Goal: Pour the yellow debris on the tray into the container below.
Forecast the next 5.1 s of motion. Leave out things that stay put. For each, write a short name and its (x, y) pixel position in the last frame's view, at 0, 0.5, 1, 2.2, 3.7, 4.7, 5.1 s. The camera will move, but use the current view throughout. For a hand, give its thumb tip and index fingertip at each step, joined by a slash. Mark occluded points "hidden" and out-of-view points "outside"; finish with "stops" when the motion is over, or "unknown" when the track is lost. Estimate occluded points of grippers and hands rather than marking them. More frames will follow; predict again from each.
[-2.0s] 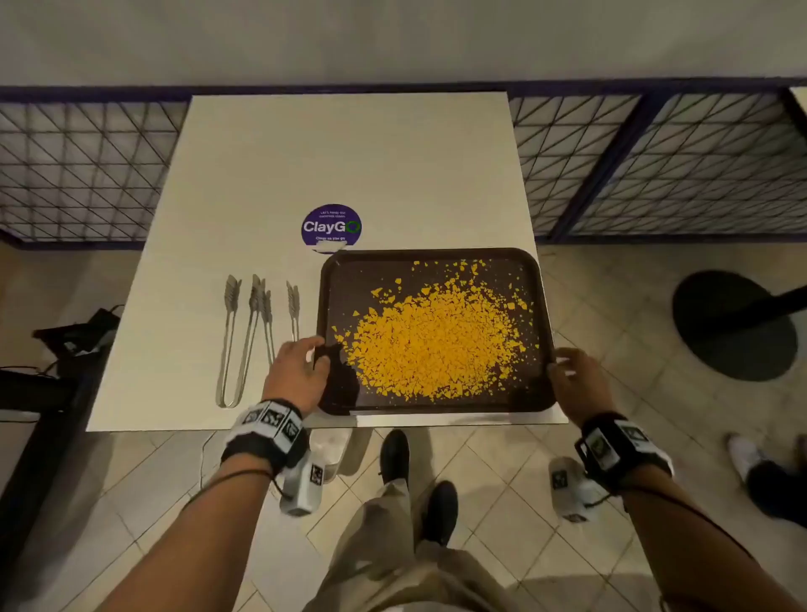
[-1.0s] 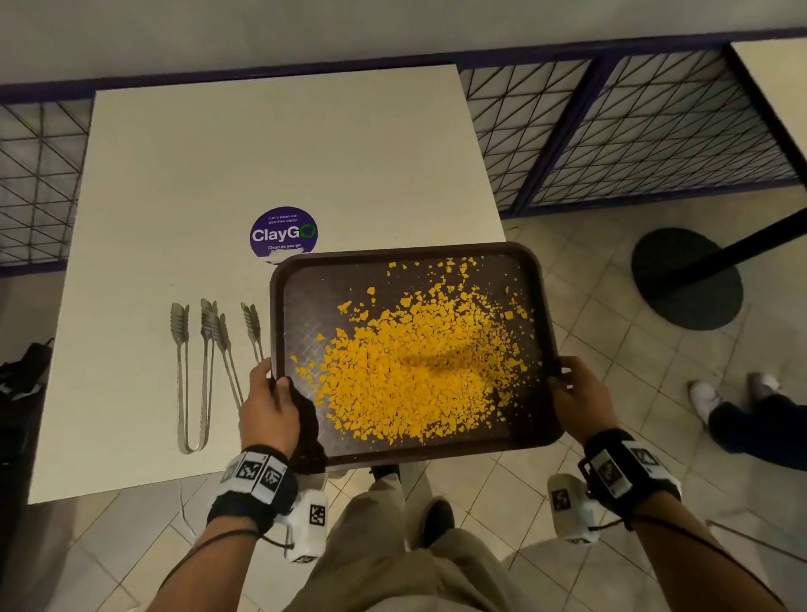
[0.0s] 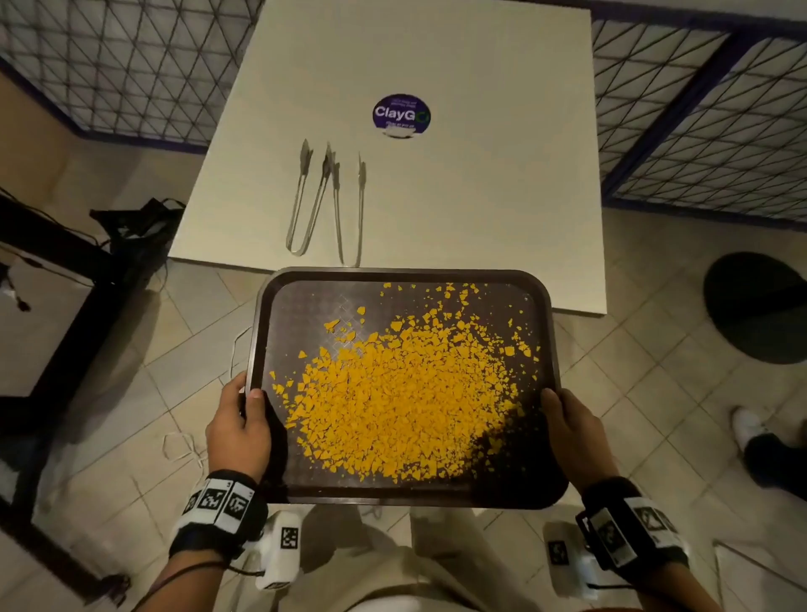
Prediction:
brown plastic tray: (406, 385) (307, 415) (348, 376) (395, 383) (410, 355) stops
yellow debris: (403, 397) (305, 428) (347, 385) (390, 385) (401, 352) stops
left hand: (253, 390)/(251, 371) (183, 419)/(184, 403) (265, 375)/(263, 365) (317, 355)/(311, 341) (375, 389)/(373, 366) (410, 412)/(414, 392) (393, 392)/(390, 366)
right hand: (546, 392)/(536, 405) (432, 428)/(426, 440) (429, 390)/(428, 396) (461, 401)/(457, 406) (456, 367)/(454, 370) stops

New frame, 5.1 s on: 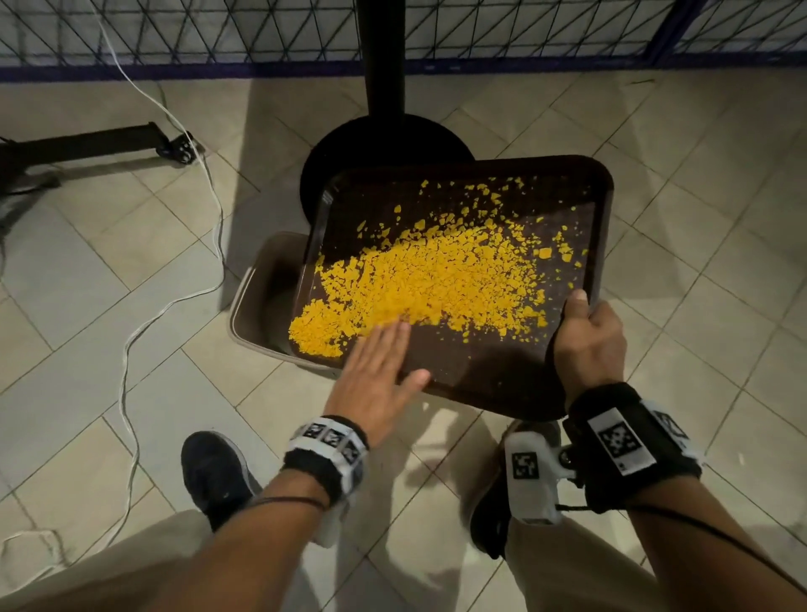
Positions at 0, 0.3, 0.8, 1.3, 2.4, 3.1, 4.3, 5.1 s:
yellow debris: (429, 280) (428, 276) (427, 276) (418, 276) (398, 271) (378, 275) (348, 289) (342, 280)
left hand: (425, 373)/(405, 322) (403, 350)/(389, 318) (456, 366)/(440, 316) (528, 420)/(539, 369) (499, 346)/(483, 288) (537, 366)/(545, 308) (464, 301)/(456, 255) (506, 248)/(499, 202)
right hand: (583, 287)/(564, 306) (581, 283)/(563, 293) (584, 281)/(562, 297) (581, 279)/(560, 298) (592, 273)/(564, 287) (593, 267)/(556, 291) (597, 264)/(555, 284) (599, 259)/(556, 280)

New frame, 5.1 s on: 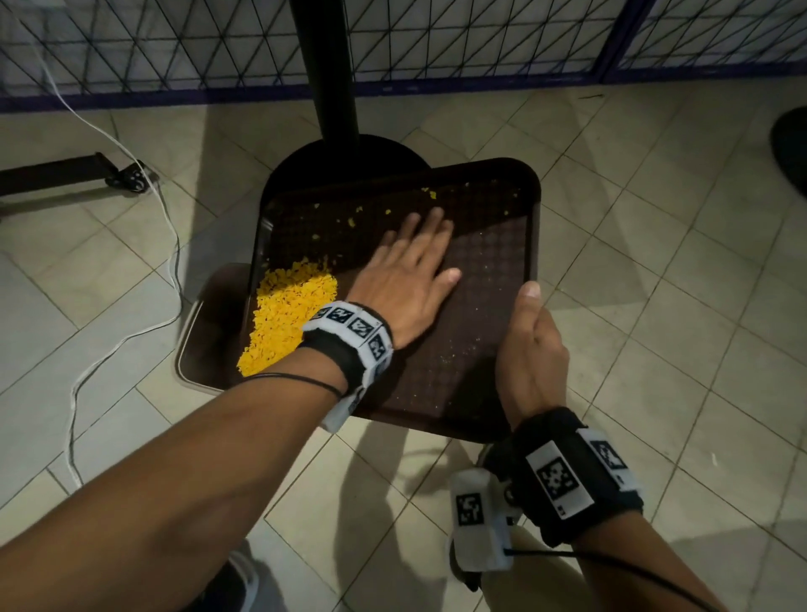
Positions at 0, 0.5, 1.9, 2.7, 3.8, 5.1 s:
brown plastic tray: (397, 293) (397, 293) (376, 287) (378, 288) (384, 287) (380, 276)
yellow debris: (285, 313) (279, 291) (266, 332) (271, 335) (269, 338) (277, 340)
left hand: (453, 270)/(445, 223) (433, 240)/(420, 199) (462, 322)/(473, 263) (464, 344)/(467, 284) (460, 414)/(451, 352) (324, 452)/(338, 389)
right hand: (539, 281)/(502, 302) (529, 286)/(498, 310) (517, 276)/(481, 293) (526, 277)/(485, 298) (522, 274)/(490, 302) (521, 275)/(492, 300)

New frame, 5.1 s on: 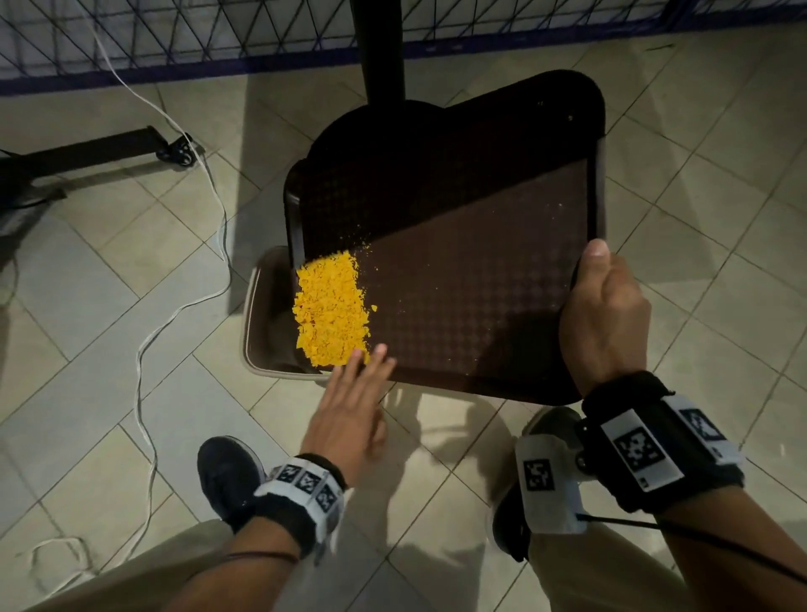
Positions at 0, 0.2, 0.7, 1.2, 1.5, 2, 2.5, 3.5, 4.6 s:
yellow debris: (332, 309) (326, 304) (326, 304) (313, 291) (304, 282) (309, 299) (333, 296) (350, 289) (347, 320)
left hand: (377, 420)/(391, 359) (343, 412)/(347, 356) (295, 369)/(313, 348) (378, 242)/(354, 231) (369, 280)/(341, 250) (396, 292)/(358, 254) (344, 287)/(313, 266) (366, 288)/(330, 261) (344, 301)/(319, 280)
right hand: (605, 240)/(566, 268) (601, 240)/(563, 271) (605, 235)/(567, 268) (600, 238)/(566, 271) (598, 239)/(565, 269) (592, 239)/(559, 270) stops

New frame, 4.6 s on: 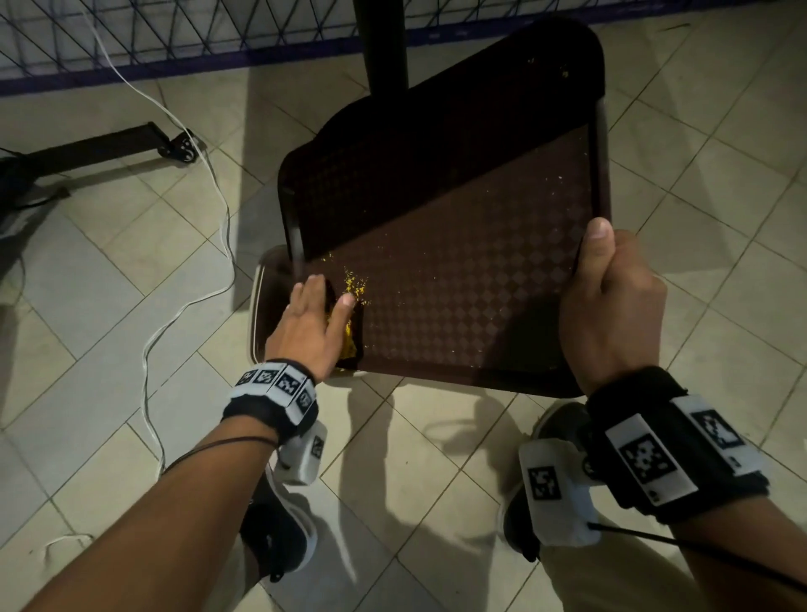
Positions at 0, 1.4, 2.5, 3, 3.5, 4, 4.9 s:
brown plastic tray: (444, 221) (446, 216) (440, 218) (444, 214) (445, 201) (448, 163) (448, 157)
yellow debris: (351, 315) hidden (338, 331) (323, 335) (327, 327) (347, 323) (353, 336)
left hand: (347, 295)/(321, 275) (362, 304)/(327, 284) (347, 337)/(328, 331) (371, 349)/(348, 333) (354, 335)/(341, 350) (359, 325)/(337, 308) (361, 330)/(342, 307)
right hand: (606, 224)/(575, 254) (609, 214)/(577, 252) (598, 218)/(572, 249) (603, 214)/(575, 245) (606, 206)/(581, 237) (632, 186)/(601, 215) (633, 178)/(605, 207)

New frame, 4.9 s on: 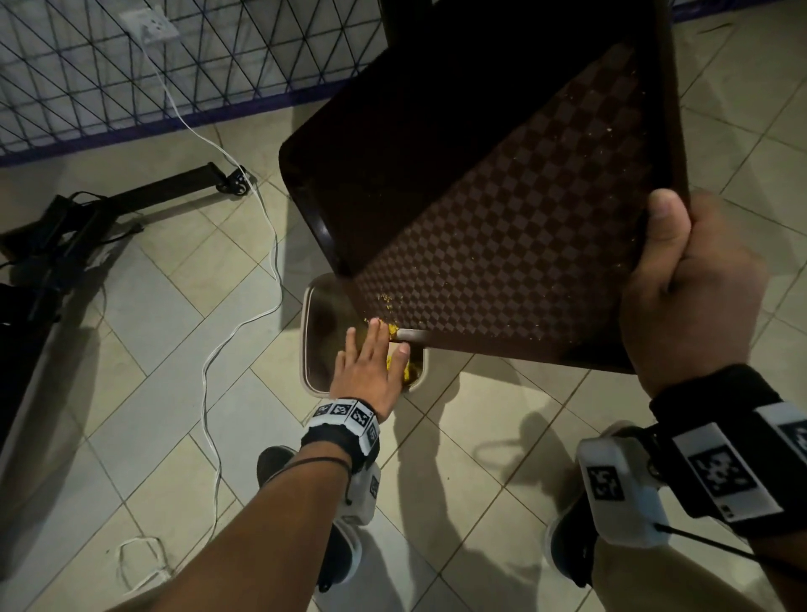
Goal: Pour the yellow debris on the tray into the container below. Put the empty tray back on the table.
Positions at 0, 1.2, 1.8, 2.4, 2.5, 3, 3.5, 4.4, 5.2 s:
brown plastic tray: (485, 187) (487, 191) (492, 179) (494, 177) (497, 177) (491, 175) (504, 188) (429, 309) (417, 396)
left hand: (404, 347)/(384, 325) (398, 348)/(387, 345) (396, 357)/(382, 328) (398, 368)/(384, 351) (395, 365)/(381, 339) (406, 362)/(392, 332) (343, 319)/(323, 296) (244, 342)/(242, 326) (176, 465)/(168, 436)
right hand: (669, 199)/(643, 225) (678, 197)/(656, 218) (695, 199)/(665, 220) (692, 197)/(659, 221) (700, 195)/(662, 223) (698, 192)/(663, 218) (714, 198)/(675, 236) (648, 284)/(628, 311) (724, 404)/(749, 400)

